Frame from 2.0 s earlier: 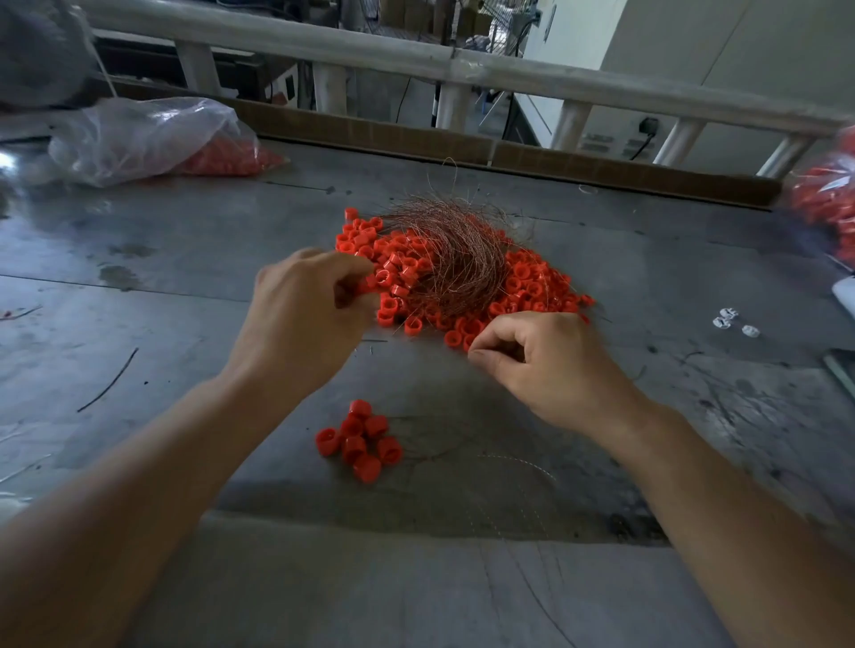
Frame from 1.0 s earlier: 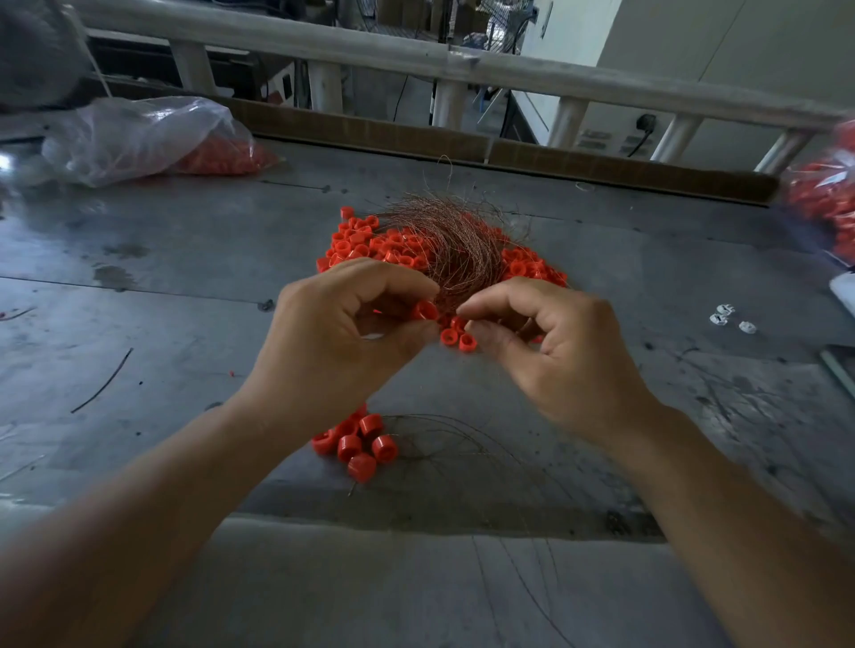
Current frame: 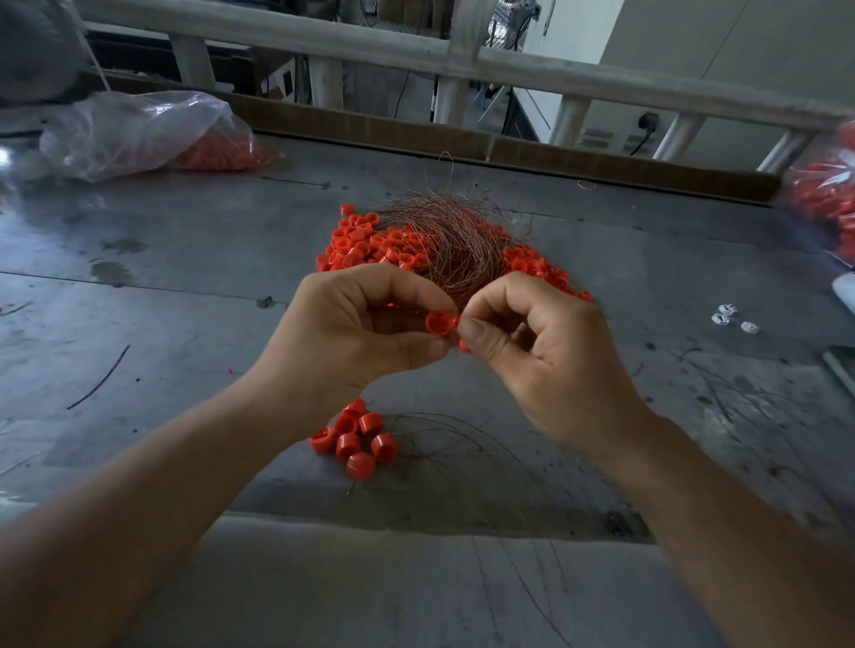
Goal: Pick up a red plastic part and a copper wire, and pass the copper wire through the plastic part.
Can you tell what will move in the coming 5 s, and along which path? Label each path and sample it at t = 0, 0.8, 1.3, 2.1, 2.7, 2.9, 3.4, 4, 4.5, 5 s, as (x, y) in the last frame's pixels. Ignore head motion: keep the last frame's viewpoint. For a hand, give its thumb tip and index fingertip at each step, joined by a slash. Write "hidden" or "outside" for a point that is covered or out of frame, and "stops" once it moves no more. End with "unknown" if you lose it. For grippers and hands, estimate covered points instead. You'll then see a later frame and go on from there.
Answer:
thin copper wire: (501, 414) (499, 405) (498, 405) (507, 405) (510, 387) (509, 390) (510, 390) (505, 399) (501, 405) (488, 412)
small red plastic insert: hidden hidden hidden hidden hidden hidden hidden (517, 307) (501, 306) (466, 319)
left hand: (450, 359)/(456, 314) (443, 342)/(469, 302) (438, 341)/(468, 298) (441, 346)/(474, 320) (430, 338)/(460, 308) (433, 339)/(461, 312) (432, 337)/(461, 310) (433, 347)/(467, 324) (437, 353)/(470, 332) (428, 346)/(462, 319)
right hand: (451, 321)/(455, 330) (464, 314)/(464, 326) (466, 317)/(455, 322) (445, 359)/(479, 327) (520, 317)/(518, 313) (539, 308)/(535, 305) (525, 332)/(528, 327) (514, 301)/(501, 291) (497, 305)/(483, 297) (453, 323)/(446, 299)

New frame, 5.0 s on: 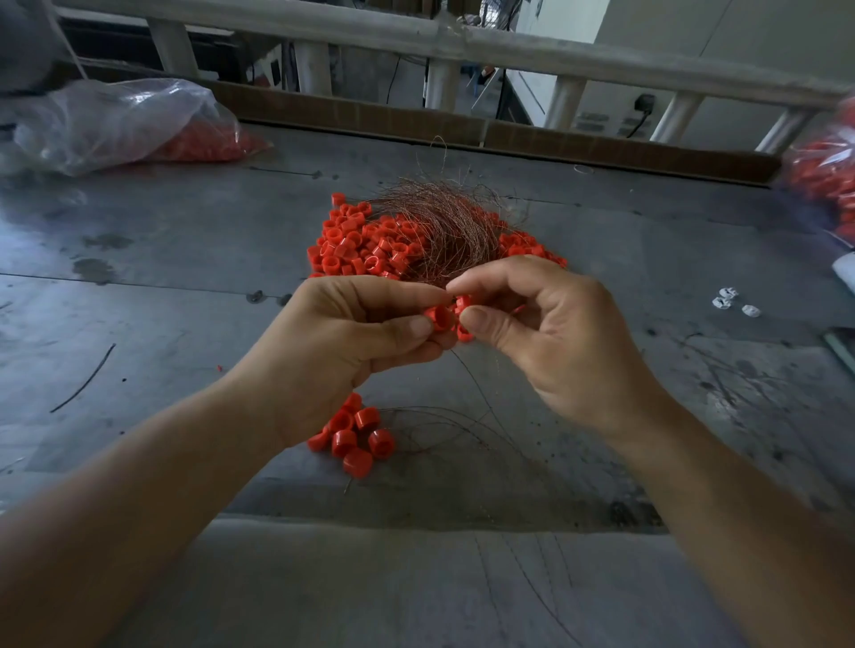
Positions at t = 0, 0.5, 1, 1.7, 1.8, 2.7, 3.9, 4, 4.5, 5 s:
red plastic cap: (438, 318) (435, 322) (440, 324) (452, 342) (454, 339) (452, 342) (389, 483) stops
thin copper wire: (488, 404) (493, 406) (492, 406) (486, 430) (488, 431) (506, 429) (504, 461) stops
small red plastic insert: (462, 309) (446, 322) (447, 324) hidden hidden hidden hidden hidden hidden hidden
left hand: (423, 337)/(459, 308) (432, 344)/(453, 310) (436, 344)/(466, 315) (442, 355)/(469, 313) (464, 354)/(468, 291) (454, 326)/(475, 279) (345, 302)/(347, 265) (349, 300)/(353, 268) (373, 310)/(374, 300) (376, 310)/(381, 294)
right hand: (449, 313)/(441, 287) (439, 331)/(432, 292) (443, 332)/(441, 303) (428, 354)/(412, 316) (431, 352)/(421, 329) (430, 360)/(414, 311) (439, 410)/(445, 422) (439, 403)/(447, 414) (445, 375)/(445, 378) (445, 371)/(445, 376)

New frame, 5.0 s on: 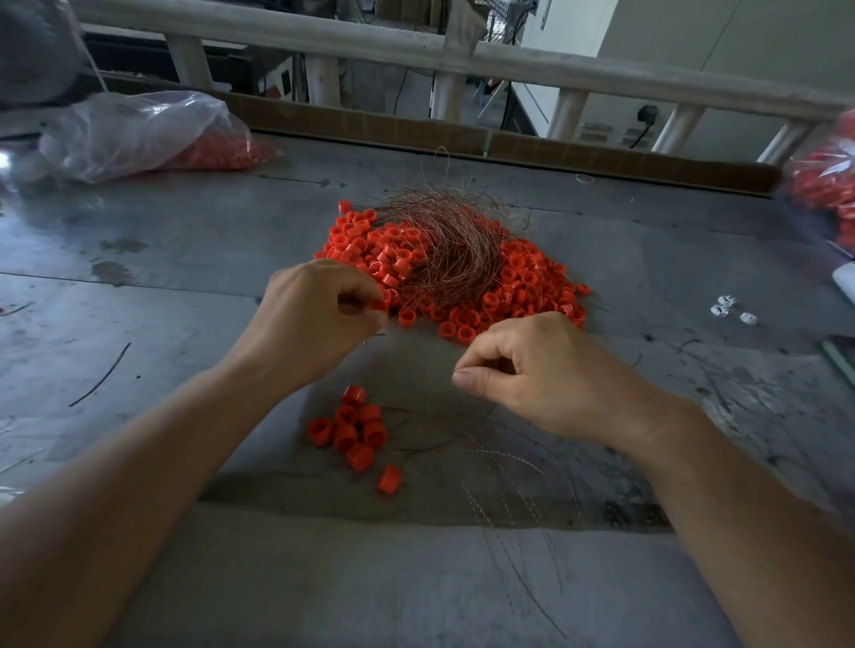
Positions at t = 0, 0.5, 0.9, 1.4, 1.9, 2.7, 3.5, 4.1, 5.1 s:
red plastic cap: (377, 306) (383, 321) (372, 296) (397, 279) (438, 336) (415, 285) (426, 311) (432, 310) (437, 300)
thin copper wire: hidden hidden hidden (489, 449) (488, 431) (512, 375) (504, 389) (494, 407) (489, 392)
left hand: (379, 313)/(384, 298) (393, 338)/(394, 318) (378, 307)/(381, 295) (403, 302)/(403, 270) (442, 349)/(459, 322) (430, 322)/(440, 275) (436, 345)/(446, 290) (443, 343)/(443, 301) (430, 327)/(453, 287)
right hand: (445, 373)/(444, 377) (444, 365)/(443, 365) (440, 364)/(434, 359) (442, 359)/(434, 350) (437, 339)/(429, 301) (490, 276)/(483, 246) (472, 295)/(468, 291) (448, 318)/(451, 326) (468, 309)/(466, 316)

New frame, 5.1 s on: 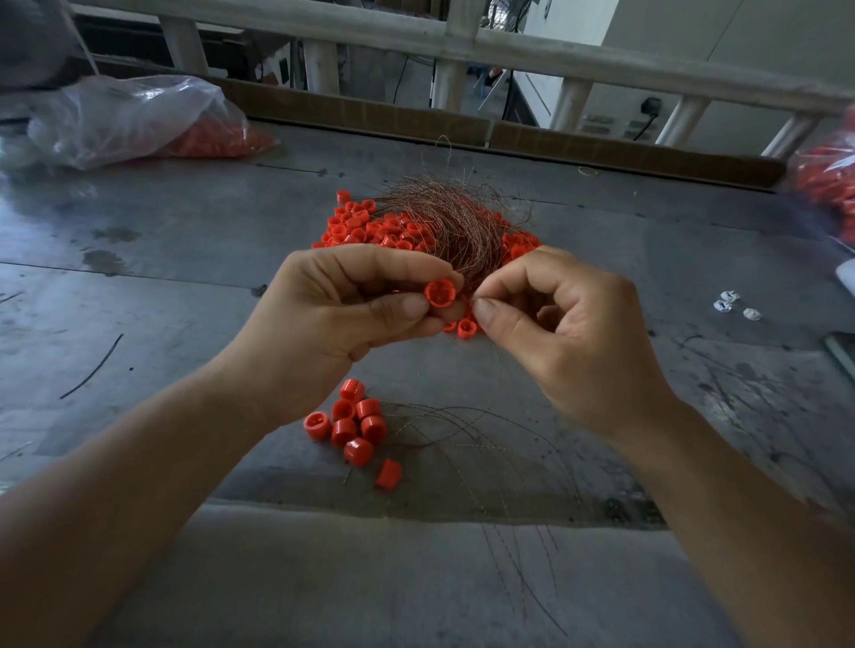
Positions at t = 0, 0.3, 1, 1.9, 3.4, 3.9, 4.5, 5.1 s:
red plastic cap: (440, 293) (439, 294) (441, 304) (443, 310) (432, 320) (434, 329) (437, 325) (457, 333)
thin copper wire: (492, 387) (494, 381) (509, 356) (514, 384) (492, 387) (493, 395) (494, 400) (492, 418)
left hand: (432, 320)/(456, 279) (421, 320)/(459, 287) (425, 326)/(461, 298) (426, 331)/(464, 303) (425, 340)/(448, 307) (429, 345)/(463, 317) (430, 342)/(464, 315) (470, 349)/(481, 294)
right hand: (471, 302)/(469, 310) (458, 311)/(462, 316) (550, 252)/(547, 259) (515, 313)/(526, 309) (434, 333)/(427, 301) (435, 338)/(426, 299) (434, 333)/(434, 299) (429, 345)/(426, 337)

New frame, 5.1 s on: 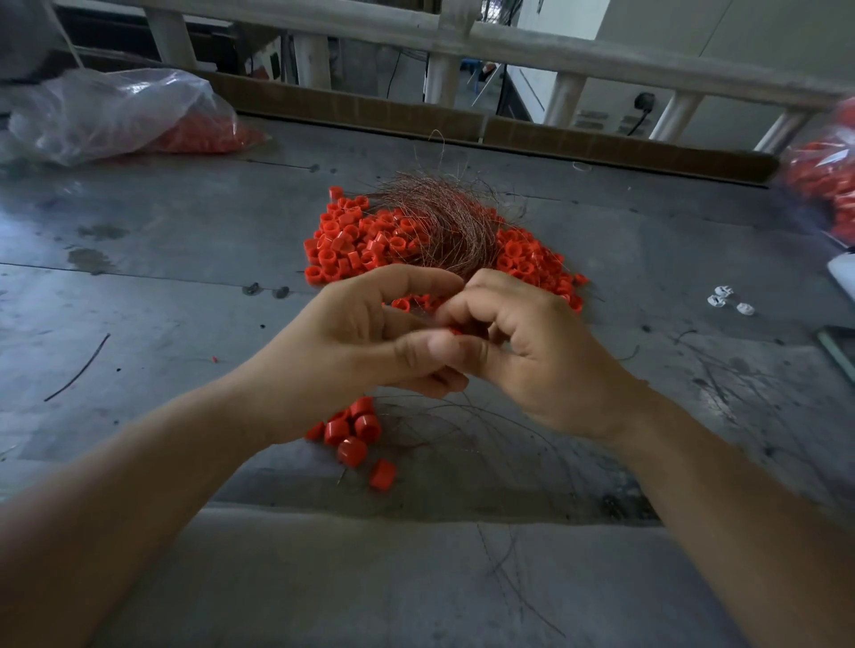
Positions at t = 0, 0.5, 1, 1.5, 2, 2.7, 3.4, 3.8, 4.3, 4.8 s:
red plastic cap: (452, 331) (449, 340) (447, 328) (449, 325) (449, 328) (399, 284) (374, 393) stops
thin copper wire: (488, 417) (491, 429) (501, 402) (500, 402) (506, 408) (506, 374) (479, 405) stops
red plastic cap: hidden hidden hidden hidden hidden hidden hidden hidden (371, 313) (383, 299)
left hand: (464, 348)/(476, 291) (458, 360)/(474, 262) (440, 346)/(455, 259) (448, 337)/(462, 268) (443, 334)/(463, 267) (393, 291)/(430, 281) (356, 309)/(375, 311) (371, 308)/(365, 278) (362, 302)/(369, 282) (387, 302)/(393, 284)
right hand: (422, 343)/(420, 335) (426, 345)/(426, 347) (429, 346)/(418, 297) (449, 306)/(418, 297) (445, 310)/(417, 307) (448, 309)/(430, 327) (423, 383)/(423, 383) (429, 354)/(438, 366) stops

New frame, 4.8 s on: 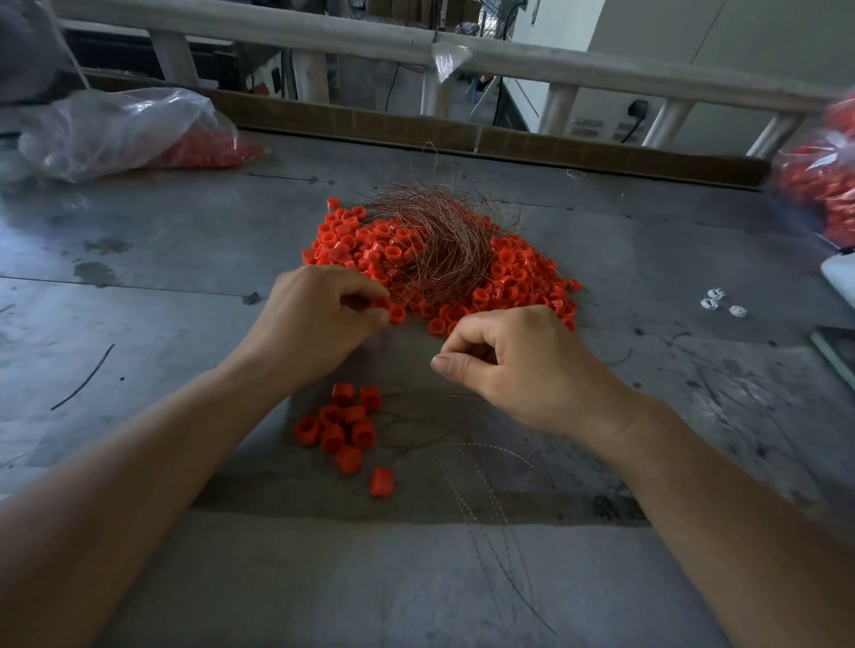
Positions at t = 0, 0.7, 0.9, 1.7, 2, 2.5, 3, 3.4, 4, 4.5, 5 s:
red plastic cap: (379, 306) (382, 317) (390, 323) (411, 306) (421, 309) (424, 313) (422, 313) (421, 314) (422, 311) (438, 298) (434, 296)
thin copper wire: hidden hidden hidden (521, 363) (499, 373) (490, 379) (494, 374) (483, 390) (486, 388) (492, 372) (494, 373)
left hand: (383, 308)/(389, 291) (386, 320)/(394, 302) (395, 332)/(403, 316) (423, 334)/(443, 281) (432, 339)/(439, 305) (434, 345)/(443, 293) (426, 342)/(437, 303) (432, 345)/(436, 304) (433, 349)/(441, 307) (414, 321)/(453, 281) (405, 317)/(446, 285)
right hand: (426, 356)/(435, 367) (423, 359)/(432, 367) (426, 356)/(433, 361) (502, 242)/(497, 231) (482, 266)/(474, 251) (463, 295)/(453, 293) (462, 295)/(456, 291) (441, 321)/(431, 315) (434, 330)/(453, 318) (449, 314)/(475, 304) (453, 312)/(478, 304)

